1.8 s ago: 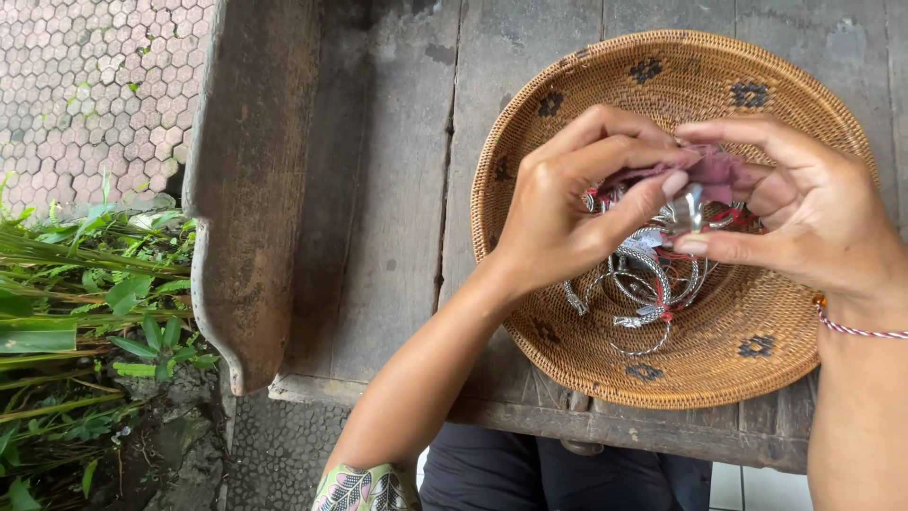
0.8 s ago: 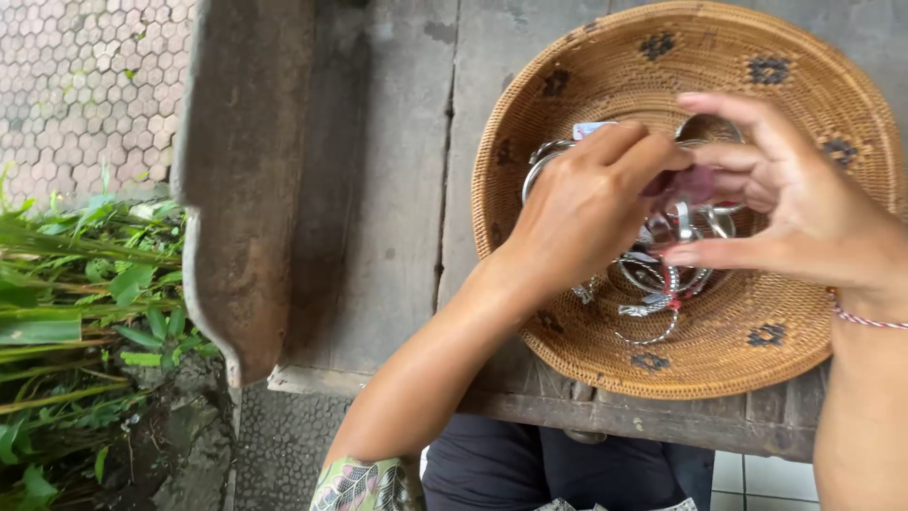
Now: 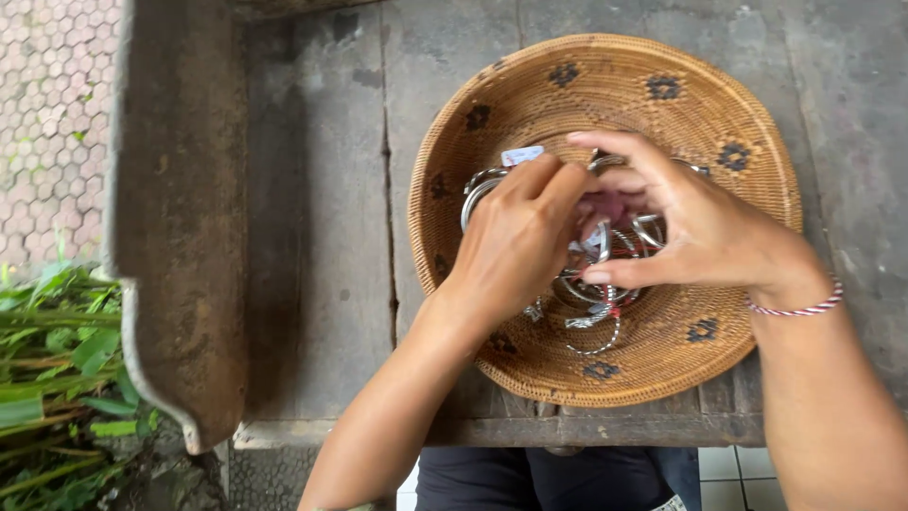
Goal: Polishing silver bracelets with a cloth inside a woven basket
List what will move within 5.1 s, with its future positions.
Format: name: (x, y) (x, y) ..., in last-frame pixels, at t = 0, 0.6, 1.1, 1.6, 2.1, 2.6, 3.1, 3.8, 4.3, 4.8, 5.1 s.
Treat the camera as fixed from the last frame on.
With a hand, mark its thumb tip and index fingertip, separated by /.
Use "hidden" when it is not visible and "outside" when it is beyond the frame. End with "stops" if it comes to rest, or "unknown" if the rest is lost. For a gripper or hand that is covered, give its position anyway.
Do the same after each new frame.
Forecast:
purple polishing cloth: (606, 206) (613, 204) (606, 204) (599, 195) (607, 192) (619, 216) (610, 200) (634, 223) (637, 181) (663, 218) (640, 208)
shiny silver cuff bracelet: (602, 238) (613, 233) (614, 236) (602, 230) (602, 227) (600, 224) (601, 221) (622, 222) (633, 213) (639, 182) (615, 183)
left hand: (573, 209)/(574, 205) (595, 216)/(602, 181) (597, 214)/(578, 192) (569, 190)/(578, 181) (568, 191)/(577, 181) (594, 199)/(605, 182) (570, 188)/(585, 180) (603, 207)/(626, 183) (585, 195)/(604, 174) (601, 218)/(625, 202) (595, 211)/(623, 201)
right hand: (591, 280)/(568, 139) (605, 282)/(576, 145) (602, 284)/(573, 145) (766, 60)/(761, 32) (615, 281)/(587, 176) (612, 261)/(589, 173) (611, 269)/(586, 182) (633, 220)/(607, 198) (618, 203)/(610, 172) (630, 170)/(622, 163) (631, 164)/(617, 153)

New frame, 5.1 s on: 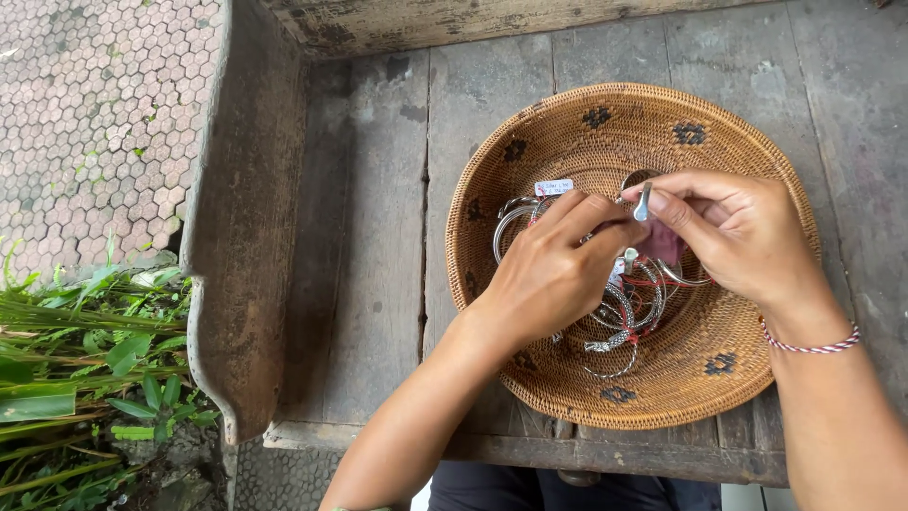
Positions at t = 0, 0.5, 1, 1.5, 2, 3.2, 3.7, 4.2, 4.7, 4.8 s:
purple polishing cloth: (661, 241) (675, 253) (662, 237) (633, 255) (632, 269) (614, 207) (629, 224) (622, 229) (642, 262) (648, 262)
shiny silver cuff bracelet: (637, 217) (650, 216) (648, 211) (636, 225) (639, 228) (632, 243) (645, 232) (642, 246) (621, 268) (624, 271)
left hand: (617, 240)/(644, 233) (615, 244)/(649, 238) (640, 253)/(653, 225) (653, 269)/(643, 248) (655, 275)/(654, 272) (618, 223)/(614, 196) (623, 221)/(632, 213) (627, 225)/(627, 211) (630, 240)/(644, 218) (634, 241)/(646, 217)
right hand: (653, 201)/(640, 191) (657, 199)/(645, 192) (642, 217)/(634, 215) (634, 242)/(626, 218) (630, 225)/(623, 214) (633, 229)/(623, 225) (638, 233)/(615, 222) (632, 241)/(623, 236) (629, 258)/(630, 270) (628, 259)/(638, 275)

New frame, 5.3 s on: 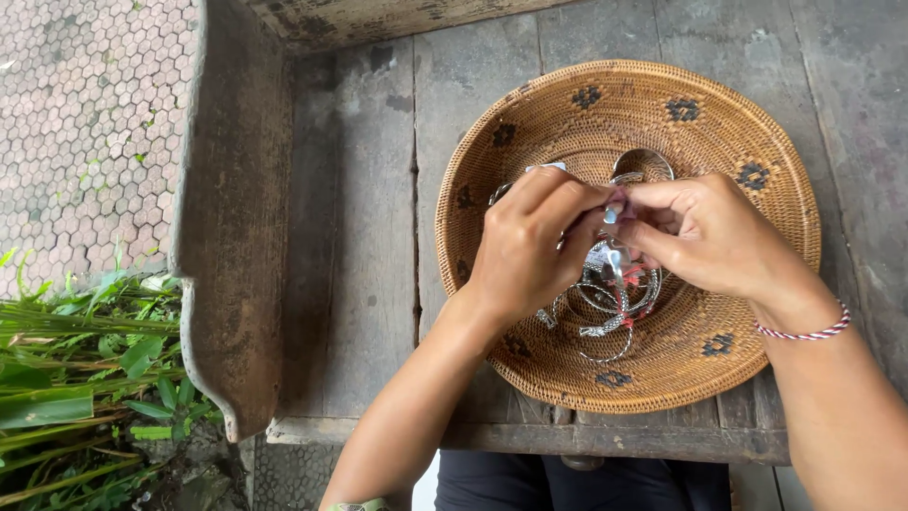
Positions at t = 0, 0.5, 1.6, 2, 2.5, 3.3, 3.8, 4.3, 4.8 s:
purple polishing cloth: (603, 210) (632, 208) (598, 189) (602, 175) (602, 178) (582, 190) (610, 208) (605, 201) (600, 194)
shiny silver cuff bracelet: (611, 238) (611, 246) (602, 215) (608, 211) (602, 202) (602, 206) (605, 217) (607, 218) (598, 216)
left hand: (599, 205)/(605, 198) (613, 214)/(629, 196) (569, 216)/(581, 187) (580, 192)/(584, 192) (574, 188)/(565, 188) (560, 207)/(598, 172) (583, 196)/(611, 179) (597, 203)/(609, 186) (567, 202)/(595, 187)
right hand: (621, 237)/(612, 244) (634, 234)/(610, 227) (594, 273)/(584, 215) (604, 247)/(588, 224) (599, 255)/(588, 184) (601, 257)/(586, 203) (603, 251)/(583, 201) (624, 237)/(600, 216) (607, 243)/(588, 206)

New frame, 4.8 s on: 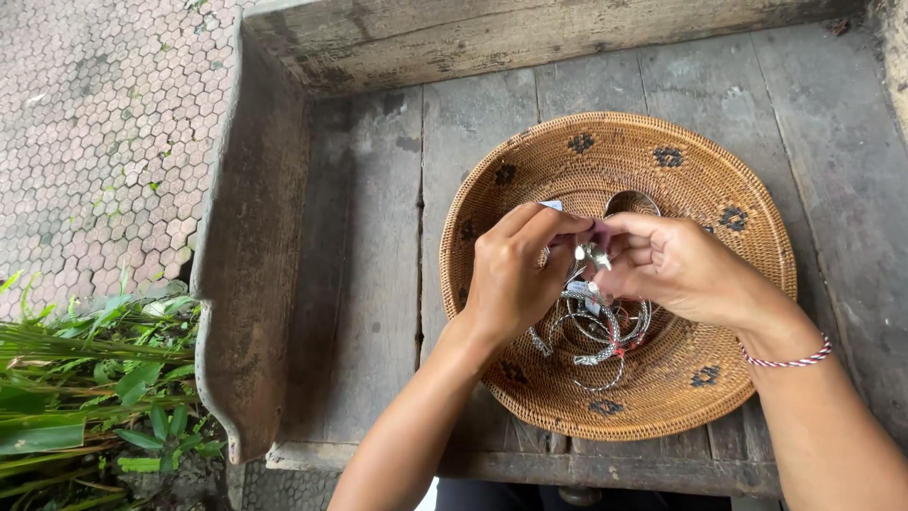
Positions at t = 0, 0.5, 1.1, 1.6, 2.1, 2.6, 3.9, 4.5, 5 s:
purple polishing cloth: (590, 233) (578, 234) (573, 228) (600, 244) (583, 229) (573, 232) (584, 250) (619, 239) (598, 257)
shiny silver cuff bracelet: (590, 253) (586, 254) (583, 248) (583, 253) (574, 244) (574, 244) (592, 235) (623, 203) (622, 209)
left hand: (561, 239)/(585, 226) (580, 239)/(579, 225) (577, 228)/(565, 219) (588, 245)/(567, 234) (555, 235)/(561, 212) (564, 239)/(563, 202) (578, 244)/(582, 237) (607, 254)/(598, 238) (604, 260)/(587, 252)
right hand: (599, 277)/(581, 243) (595, 262)/(587, 275) (601, 256)/(593, 276) (600, 270)/(601, 288) (599, 258)/(581, 235) (590, 299)/(580, 202) (594, 291)/(587, 206) (624, 231)/(622, 179) (638, 213)/(620, 178)

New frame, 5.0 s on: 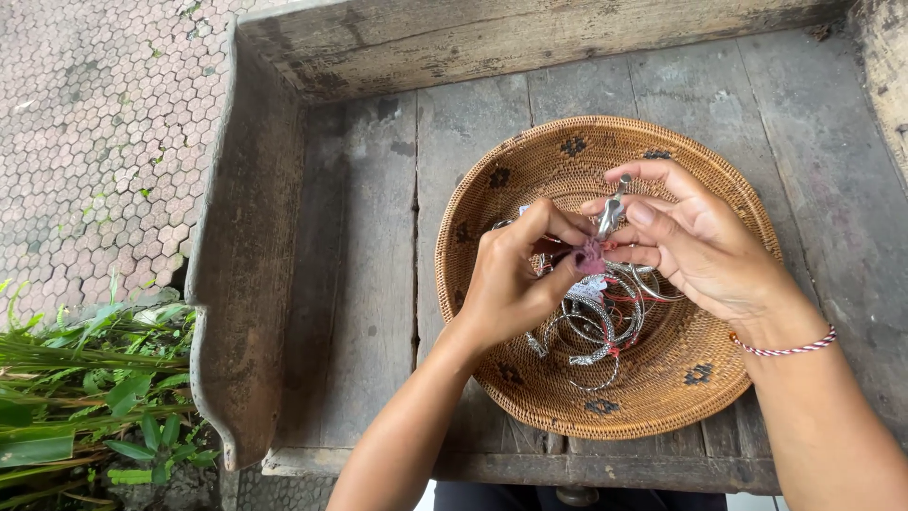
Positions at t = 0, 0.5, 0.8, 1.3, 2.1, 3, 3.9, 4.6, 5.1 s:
purple polishing cloth: (590, 257) (597, 269) (596, 261) (589, 247) (608, 245) (592, 244) (574, 262) (562, 253) (579, 259)
shiny silver cuff bracelet: (613, 210) (632, 211) (619, 229) (610, 236) (598, 276) (586, 283) (606, 293) (588, 284) (593, 286)
left hand: (596, 260)/(580, 252) (599, 268)/(585, 256) (607, 263)/(584, 244) (595, 243)/(578, 232) (606, 254)/(595, 227) (602, 255)/(590, 235) (608, 266)/(598, 252) (596, 259)/(579, 251) (602, 272)/(601, 252)
right hand: (629, 214)/(611, 180) (617, 228)/(616, 194) (609, 232)/(599, 200) (606, 248)/(591, 187) (594, 264)/(588, 259) (592, 281)/(575, 259) (608, 292)/(567, 248) (591, 278)/(567, 219) (591, 280)/(567, 213)

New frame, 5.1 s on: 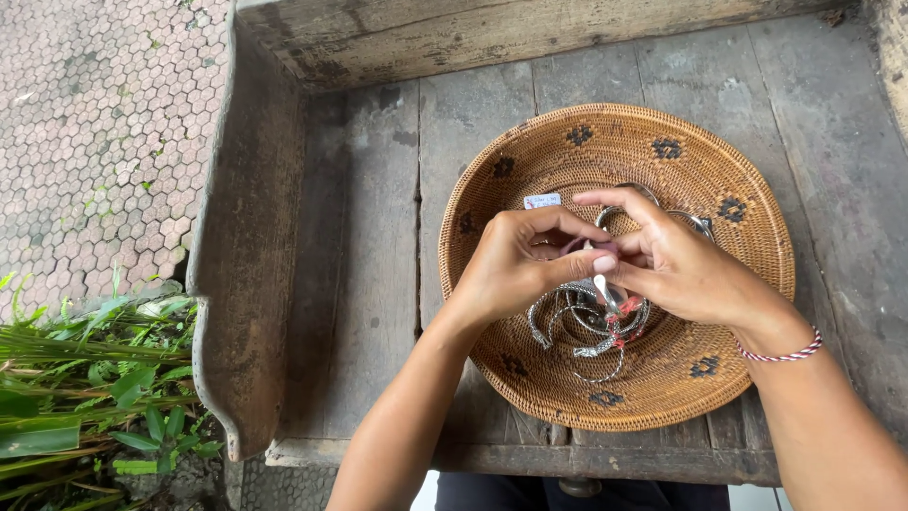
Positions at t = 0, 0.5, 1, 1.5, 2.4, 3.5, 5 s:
purple polishing cloth: (585, 248) (596, 245) (568, 231) (582, 221) (595, 206) (589, 199) (530, 217)
shiny silver cuff bracelet: (599, 277) (595, 275) (604, 244) (610, 248) (607, 222) (631, 194) (623, 213)
left hand: (609, 262)/(607, 242) (603, 240)/(603, 232) (588, 227)/(585, 228) (612, 226)/(606, 194) (611, 228)/(600, 200) (581, 200)/(583, 208) (581, 227)/(584, 222)
right hand: (597, 270)/(573, 202) (604, 262)/(577, 199) (602, 238)/(593, 208) (618, 289)/(602, 221) (611, 280)/(611, 192) (613, 228)/(628, 167) (599, 245)/(613, 180)

